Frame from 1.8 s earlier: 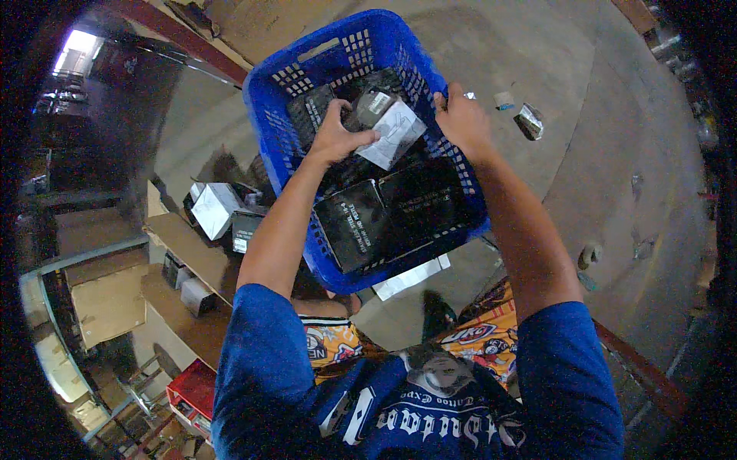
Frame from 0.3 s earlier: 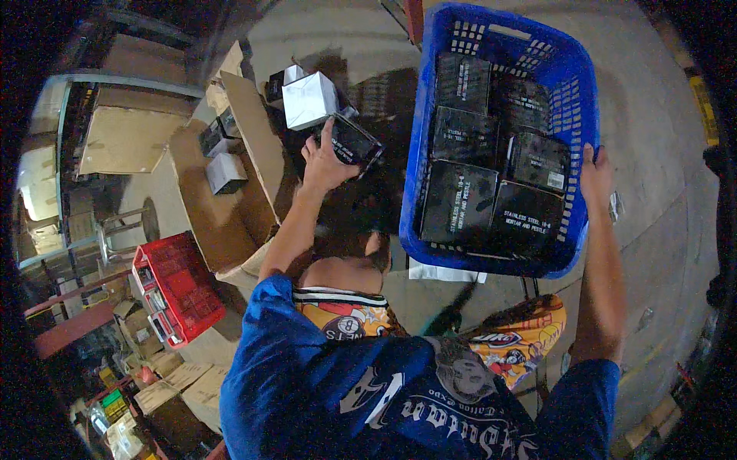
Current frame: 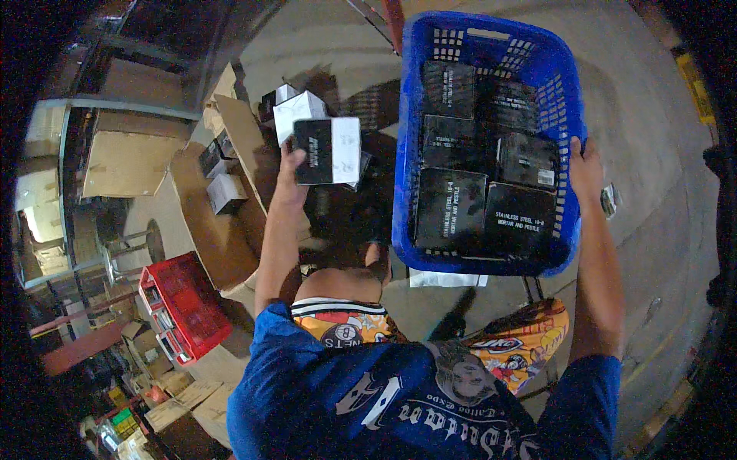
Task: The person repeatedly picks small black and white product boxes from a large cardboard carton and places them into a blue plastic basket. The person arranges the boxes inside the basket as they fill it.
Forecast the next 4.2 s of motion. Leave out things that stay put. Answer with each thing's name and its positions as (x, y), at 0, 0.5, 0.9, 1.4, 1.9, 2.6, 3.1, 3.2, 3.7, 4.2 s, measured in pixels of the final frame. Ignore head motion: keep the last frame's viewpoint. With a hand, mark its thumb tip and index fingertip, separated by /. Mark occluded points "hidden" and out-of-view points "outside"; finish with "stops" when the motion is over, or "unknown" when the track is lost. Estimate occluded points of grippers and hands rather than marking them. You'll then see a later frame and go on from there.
black and white product box: (327, 151) (494, 194) (491, 116) (482, 119) (463, 125) (448, 142) stops
left hand: (302, 151)/(302, 133) (468, 185)/(473, 139) (476, 133)/(465, 67) (472, 138)/(474, 83) (437, 146)/(450, 96) (479, 128)/(462, 114) (566, 115)/(557, 100) (544, 145)/(535, 119) (534, 170)/(536, 126) (523, 150)/(521, 120)

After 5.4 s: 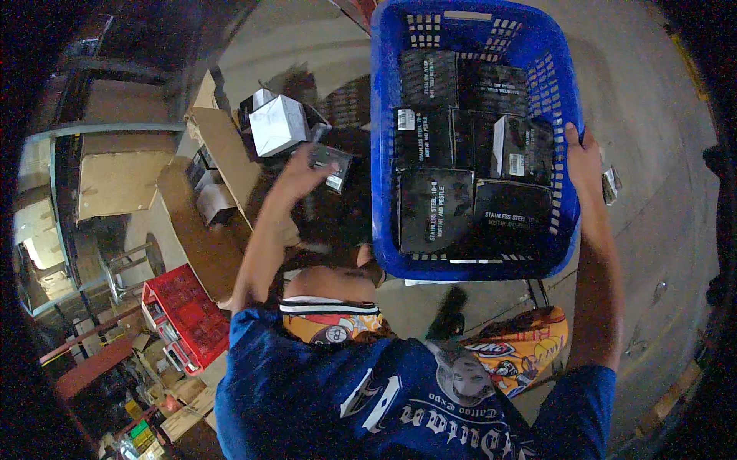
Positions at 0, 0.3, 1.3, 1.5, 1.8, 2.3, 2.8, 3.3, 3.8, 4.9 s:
blue plastic basket: (477, 140) (476, 145) (469, 150) (470, 149) (468, 148) (468, 151) (469, 151) (469, 147) (468, 149) (467, 154)
black and white product box: (329, 167) (333, 163) (485, 134) (509, 118) (493, 124) (490, 128) (492, 74) (465, 151) (510, 117) (482, 135)
left hand: (332, 167)/(310, 139) (334, 174)/(311, 152) (463, 162)/(472, 97) (481, 137)/(490, 80) (454, 150)/(481, 88) (454, 144)/(505, 95) (462, 88)/(474, 21) (469, 176)/(480, 118) (495, 129)/(510, 65) (496, 153)/(500, 104)

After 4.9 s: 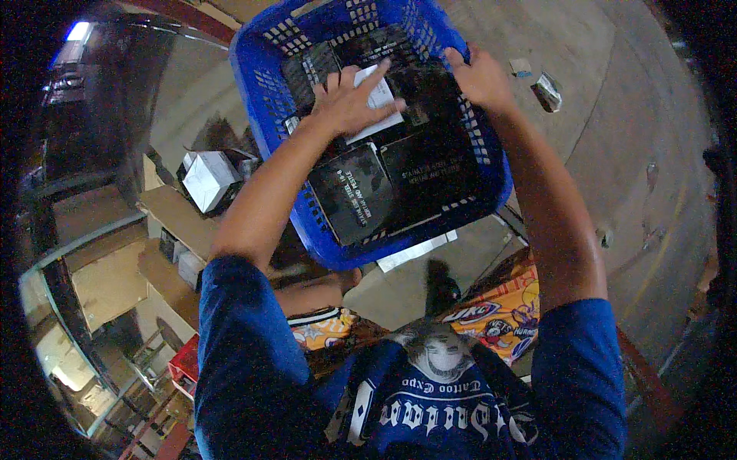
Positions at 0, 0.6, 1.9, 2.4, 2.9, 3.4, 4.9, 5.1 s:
blue plastic basket: (372, 129) (377, 119) (390, 111) (390, 106) (382, 114) (376, 113) stops
black and white product box: (210, 181) (210, 181) (210, 172) (171, 167) (272, 51) (385, 25) (353, 49) (356, 48)
left hand: (395, 114)/(381, 65) (395, 133)/(371, 73) (227, 166)/(191, 178) (167, 181)/(164, 174) (263, 56)/(243, 43) (371, 13)/(351, 23) (336, 38)/(330, 40) (341, 36)/(339, 37)
right hand: (448, 50)/(465, 52) (460, 53)/(474, 53) (463, 49)/(478, 53) (466, 50)/(482, 49) (456, 53)/(474, 56) stops

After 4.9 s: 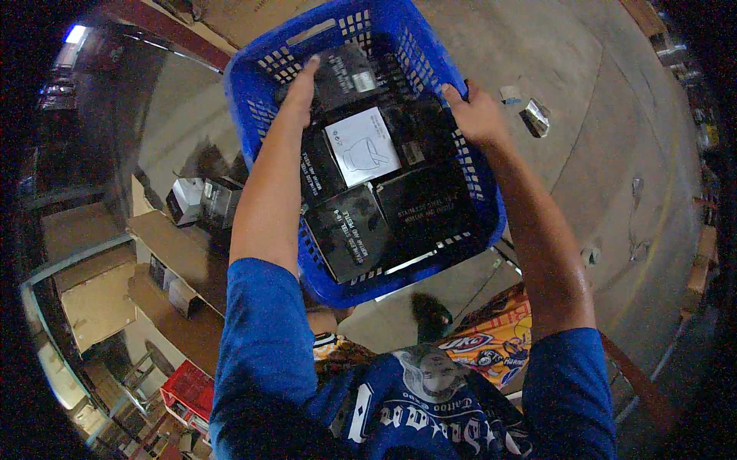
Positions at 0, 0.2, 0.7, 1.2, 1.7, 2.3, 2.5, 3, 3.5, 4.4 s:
blue plastic basket: (366, 152) (367, 154) (365, 157) (365, 157) (366, 157) (366, 153) (374, 140) (383, 133) stops
black and white product box: (344, 78) (347, 78) (369, 70) (379, 69) (370, 67) (394, 77) (385, 75) stops
black and white product box: (220, 202) (220, 202) (220, 202) (220, 202) (220, 202) (220, 202) (220, 202) (224, 195) (237, 205) (281, 181)
left hand: (327, 66)/(320, 67) (332, 64)/(329, 64) (351, 60)/(344, 52) (385, 97)/(369, 41) (360, 77)/(354, 35) (389, 76)/(380, 54) (335, 58)/(315, 26) (236, 215)/(203, 198) (241, 225)/(223, 220) (276, 185)/(251, 166)
right hand: (446, 85)/(465, 88) (446, 85)/(465, 88) (447, 84)/(461, 91) (446, 86)/(460, 92) (446, 86)/(461, 93) (448, 84)/(471, 83) (457, 78)/(471, 83) (465, 76)/(484, 80) (470, 78)/(484, 84) (468, 77)/(479, 86)

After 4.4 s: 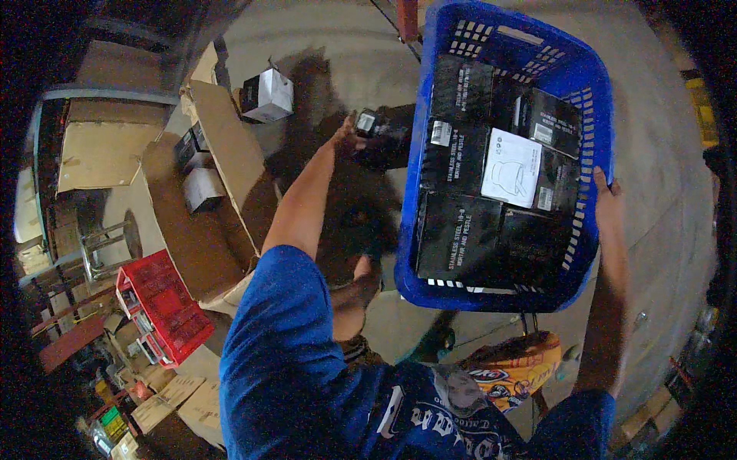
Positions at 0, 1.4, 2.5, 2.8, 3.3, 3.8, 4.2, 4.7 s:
black and white product box: (381, 138) (521, 71) (477, 85) (481, 85) (475, 85) (474, 83) (472, 84) (494, 98)
left hand: (369, 137)/(352, 104) (491, 40)/(471, 27) (475, 98)/(482, 50) (462, 89)/(482, 57) (474, 102)/(497, 57) (491, 97)/(471, 50) (485, 98)/(479, 57) (480, 110)/(509, 81)

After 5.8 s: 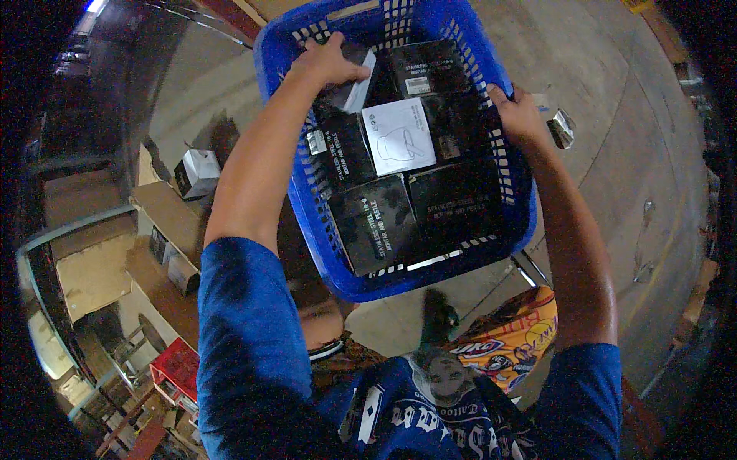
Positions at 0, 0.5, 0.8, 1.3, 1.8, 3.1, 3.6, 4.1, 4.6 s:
blue plastic basket: (395, 143) (395, 142) (396, 143) (397, 144) (396, 144) (396, 144) (418, 132) (441, 139) (419, 146)
black and white product box: (427, 69) (427, 69) (430, 69) (407, 56) (421, 62) (435, 66) stops
black and white product box: (344, 78) (331, 84) (321, 84) stops
black and white product box: (197, 174) (197, 174) (197, 174) (197, 174) (197, 174) (197, 174) (197, 174) (203, 172) (238, 193)
left hand: (361, 77)/(336, 36) (358, 76)/(340, 46) (427, 73)/(396, 45) (388, 44)/(387, 22) (437, 68)/(408, 20) (424, 57)/(410, 37) (165, 115)/(164, 114) (213, 174)/(187, 186) (232, 201)/(215, 183)
right hand: (491, 85)/(501, 92) (490, 87)/(501, 91) (489, 85)/(498, 90) (489, 87)/(499, 93) (489, 86)/(497, 94) (488, 85)/(501, 90) (513, 88)/(522, 96) (534, 99)/(542, 109) (522, 98)/(534, 108)

